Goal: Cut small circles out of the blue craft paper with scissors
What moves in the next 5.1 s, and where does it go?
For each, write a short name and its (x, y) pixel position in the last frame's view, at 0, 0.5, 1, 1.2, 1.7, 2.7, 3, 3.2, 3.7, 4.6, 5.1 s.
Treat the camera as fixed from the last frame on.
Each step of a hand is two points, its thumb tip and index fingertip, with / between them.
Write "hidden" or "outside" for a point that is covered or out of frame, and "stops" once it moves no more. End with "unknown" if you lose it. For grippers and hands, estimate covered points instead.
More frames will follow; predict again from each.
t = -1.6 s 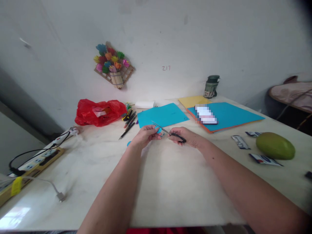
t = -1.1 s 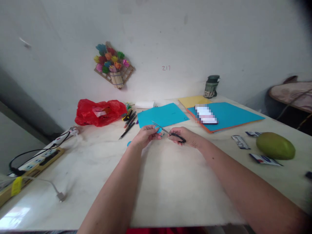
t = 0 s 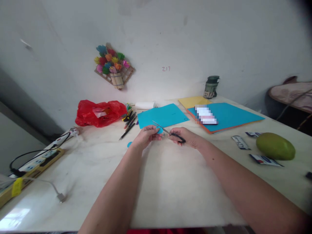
black-handled scissors: (170, 133) (170, 133) (170, 133) (170, 133) (170, 133) (169, 133) (169, 133) (169, 133) (173, 129) (174, 125) (176, 124)
small blue paper piece: (160, 131) (160, 131) (160, 131) (160, 131) (160, 131) (160, 131) (160, 131) (160, 130) (162, 131) (166, 131) (166, 133)
left hand: (160, 129)/(157, 130) (160, 129)/(158, 131) (160, 129)/(158, 130) (160, 129)/(158, 131) (159, 129)/(158, 130) (159, 128)/(157, 129) (159, 129)/(157, 129) (159, 129)/(157, 129) (162, 131)/(158, 129) (167, 132)/(163, 132) (167, 133)/(164, 135)
right hand: (168, 137)/(170, 138) (168, 138)/(171, 138) (168, 137)/(171, 138) (168, 138)/(171, 138) (168, 138)/(171, 139) (168, 137)/(171, 138) (168, 137)/(171, 138) (167, 138)/(170, 138) (169, 135)/(170, 131) (169, 132)/(170, 125) (170, 130)/(173, 124)

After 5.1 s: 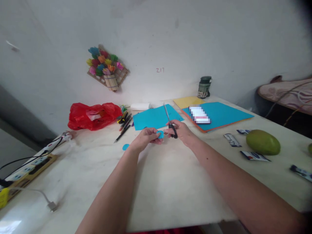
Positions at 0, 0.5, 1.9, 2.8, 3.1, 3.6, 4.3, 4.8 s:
black-handled scissors: (171, 125) (168, 127) (167, 130) (165, 134) stops
small blue paper piece: (160, 135) (161, 137) (156, 129) stops
left hand: (161, 134)/(159, 136) (163, 136)/(159, 136) (156, 128)/(153, 131) stops
right hand: (164, 131)/(167, 125) (165, 135)/(165, 127) (163, 132)/(166, 136) (162, 137)/(167, 141) (162, 137)/(165, 140) (162, 136)/(162, 140) (162, 137)/(165, 141) (161, 137)/(166, 141)

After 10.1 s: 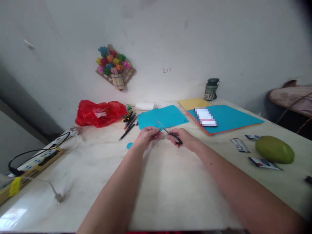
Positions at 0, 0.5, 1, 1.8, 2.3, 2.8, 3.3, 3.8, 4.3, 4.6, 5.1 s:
black-handled scissors: (170, 134) (173, 129) (173, 128) (172, 129) (174, 135) (173, 136) (173, 137) (172, 136) stops
small blue paper piece: (160, 129) (162, 133) (165, 139) (161, 131) stops
left hand: (160, 129)/(158, 132) (163, 133)/(160, 133) (166, 141)/(163, 139) (163, 131)/(158, 132) (160, 129)/(157, 130) stops
right hand: (164, 136)/(168, 138) (168, 134)/(169, 131) (169, 136)/(168, 130) (166, 136)/(170, 131) (170, 139)/(171, 138) (170, 141)/(172, 141) (169, 142)/(171, 142) (169, 142)/(171, 142) stops

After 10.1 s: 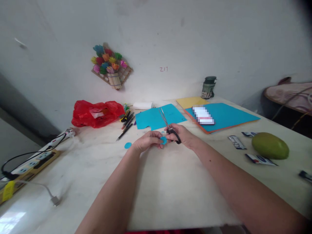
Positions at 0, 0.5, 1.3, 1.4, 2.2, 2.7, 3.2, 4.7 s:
small blue paper piece: (163, 140) (162, 134) (157, 127) stops
left hand: (164, 143)/(163, 141) (162, 135)/(159, 134) (156, 127)/(153, 128) stops
right hand: (165, 137)/(165, 130) (165, 136)/(165, 129) (165, 138)/(168, 138) (165, 139)/(168, 139) (165, 138)/(167, 139) stops

